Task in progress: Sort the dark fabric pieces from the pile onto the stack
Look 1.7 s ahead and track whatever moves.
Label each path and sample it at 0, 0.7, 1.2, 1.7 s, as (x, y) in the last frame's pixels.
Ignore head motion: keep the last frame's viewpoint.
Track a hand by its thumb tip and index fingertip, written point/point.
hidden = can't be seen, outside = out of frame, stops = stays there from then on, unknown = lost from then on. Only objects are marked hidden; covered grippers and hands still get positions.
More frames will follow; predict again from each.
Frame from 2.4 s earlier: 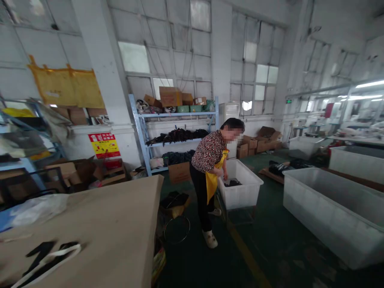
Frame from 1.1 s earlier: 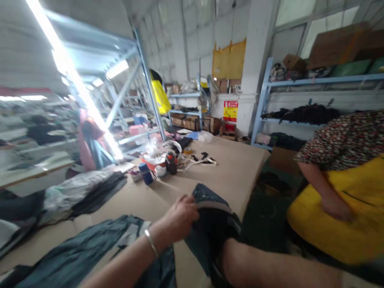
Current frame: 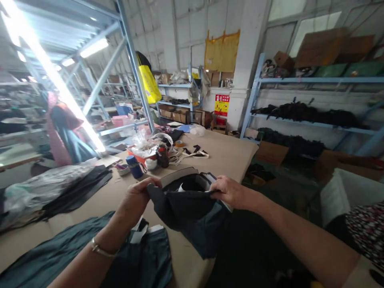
dark fabric piece with pale band: (189, 210) (147, 245) (188, 188) (198, 196)
dark fabric piece with pale band: (63, 248) (63, 248) (63, 248) outside
right hand: (212, 196)/(212, 197) (158, 205)/(164, 209) (184, 181)/(189, 184) (203, 177)/(203, 177)

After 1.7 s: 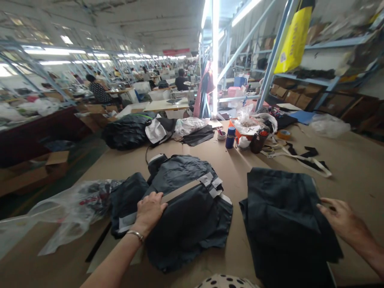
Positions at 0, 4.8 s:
dark fabric piece with pale band: (179, 181) (271, 201)
left hand: (165, 202)/(163, 196) (182, 250)/(194, 230)
right hand: (317, 200)/(316, 200) (212, 201)/(207, 196)

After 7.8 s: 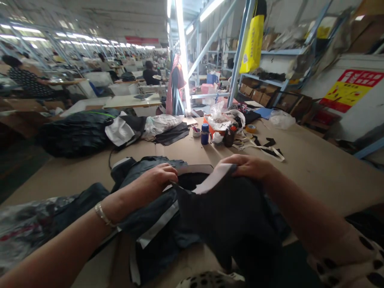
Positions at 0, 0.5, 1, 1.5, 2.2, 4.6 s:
dark fabric piece with pale band: (228, 212) (188, 237) (253, 200) (257, 196) stops
dark fabric piece with pale band: (144, 170) (144, 170) (145, 185) (131, 186) (135, 204) (175, 204)
left hand: (172, 183)/(177, 190) (206, 198)/(207, 194) (140, 201)/(144, 201) (138, 198)/(141, 201) (154, 207)/(161, 204) (154, 191)/(154, 193)
right hand: (216, 188)/(216, 192) (219, 190)/(214, 196) (254, 183)/(252, 180) (157, 195)/(156, 194) (166, 219)/(167, 210) unknown

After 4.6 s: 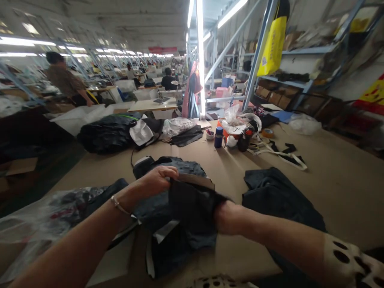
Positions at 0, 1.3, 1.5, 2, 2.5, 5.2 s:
dark fabric piece with pale band: (195, 204) (217, 197) (271, 203) (285, 212) stops
dark fabric piece with pale band: (159, 200) (159, 200) (171, 187) (173, 187) (178, 196) (208, 212)
left hand: (174, 189)/(174, 191) (195, 177)/(195, 175) (187, 204)/(186, 202) (175, 212)/(179, 216) (177, 215)/(176, 211) (186, 186)/(188, 186)

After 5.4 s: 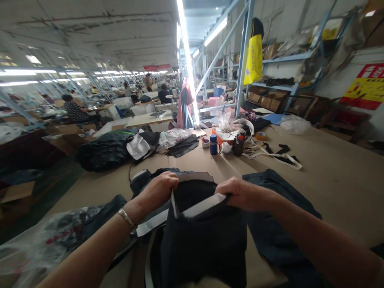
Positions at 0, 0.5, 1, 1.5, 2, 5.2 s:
dark fabric piece with pale band: (204, 228) (195, 218) (249, 215) (269, 214) stops
dark fabric piece with pale band: (147, 182) (147, 182) (166, 194) (165, 193) (156, 211) (206, 205)
left hand: (170, 190)/(173, 193) (196, 191)/(194, 192) (166, 214)/(169, 207) (159, 211)/(160, 215) (160, 215)/(155, 225) (193, 178)/(193, 179)
right hand: (223, 206)/(226, 209) (202, 188)/(204, 189) unknown

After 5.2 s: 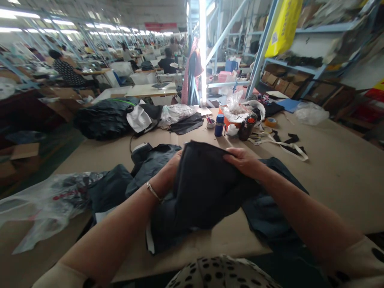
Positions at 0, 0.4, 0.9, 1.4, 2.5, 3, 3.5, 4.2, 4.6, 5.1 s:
dark fabric piece with pale band: (210, 184) (281, 196) stops
dark fabric piece with pale band: (153, 164) (171, 173) (172, 174) (175, 191) (198, 197) (202, 219) (189, 217) (208, 198) (210, 179) (240, 176)
left hand: (198, 156)/(198, 156) (184, 210)/(190, 199) (181, 197)/(183, 201) (181, 203)/(179, 196) (166, 189)/(175, 190) (186, 182)/(184, 186) (183, 186)/(182, 189) (175, 161)/(184, 164) (176, 180)/(177, 184) (167, 196)/(170, 196)
right hand: (224, 156)/(224, 162) (288, 174)/(288, 168) (200, 196)/(195, 191) (190, 192)/(189, 196) (217, 219)/(222, 228) unknown

